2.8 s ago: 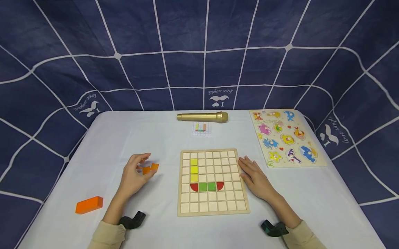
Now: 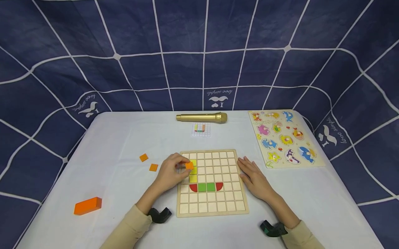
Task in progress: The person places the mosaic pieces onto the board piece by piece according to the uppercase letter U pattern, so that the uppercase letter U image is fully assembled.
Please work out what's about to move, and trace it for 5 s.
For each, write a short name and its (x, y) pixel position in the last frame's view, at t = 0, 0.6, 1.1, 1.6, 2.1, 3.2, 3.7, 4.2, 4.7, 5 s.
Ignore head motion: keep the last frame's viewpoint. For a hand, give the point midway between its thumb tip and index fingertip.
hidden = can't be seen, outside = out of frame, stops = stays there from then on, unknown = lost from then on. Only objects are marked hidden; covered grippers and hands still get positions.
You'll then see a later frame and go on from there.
orange square mosaic tile: (189, 166) (218, 175) stops
orange square mosaic tile: (153, 167) (153, 167) (153, 167) (153, 167) (153, 167) (153, 168) (154, 167) (178, 162) (213, 164) (217, 167)
left hand: (187, 169) (218, 178) (219, 180) (204, 171) (155, 164) (149, 170) (150, 169) (176, 165) (212, 167) (216, 169)

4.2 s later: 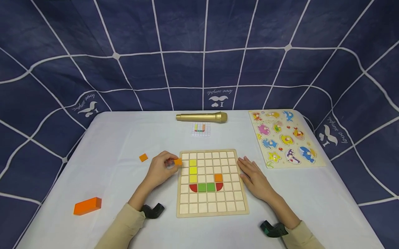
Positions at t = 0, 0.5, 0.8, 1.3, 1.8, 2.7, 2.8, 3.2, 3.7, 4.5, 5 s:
orange square mosaic tile: (178, 162) (213, 165) (217, 167) stops
orange square mosaic tile: (143, 158) (143, 158) (143, 158) (143, 158) (143, 158) (143, 158) (143, 158) (143, 158) (144, 158) (156, 155) (200, 154)
left hand: (175, 165) (212, 167) (216, 169) (217, 171) (209, 166) (139, 155) (139, 155) (140, 158) (139, 160) (154, 157) (198, 156)

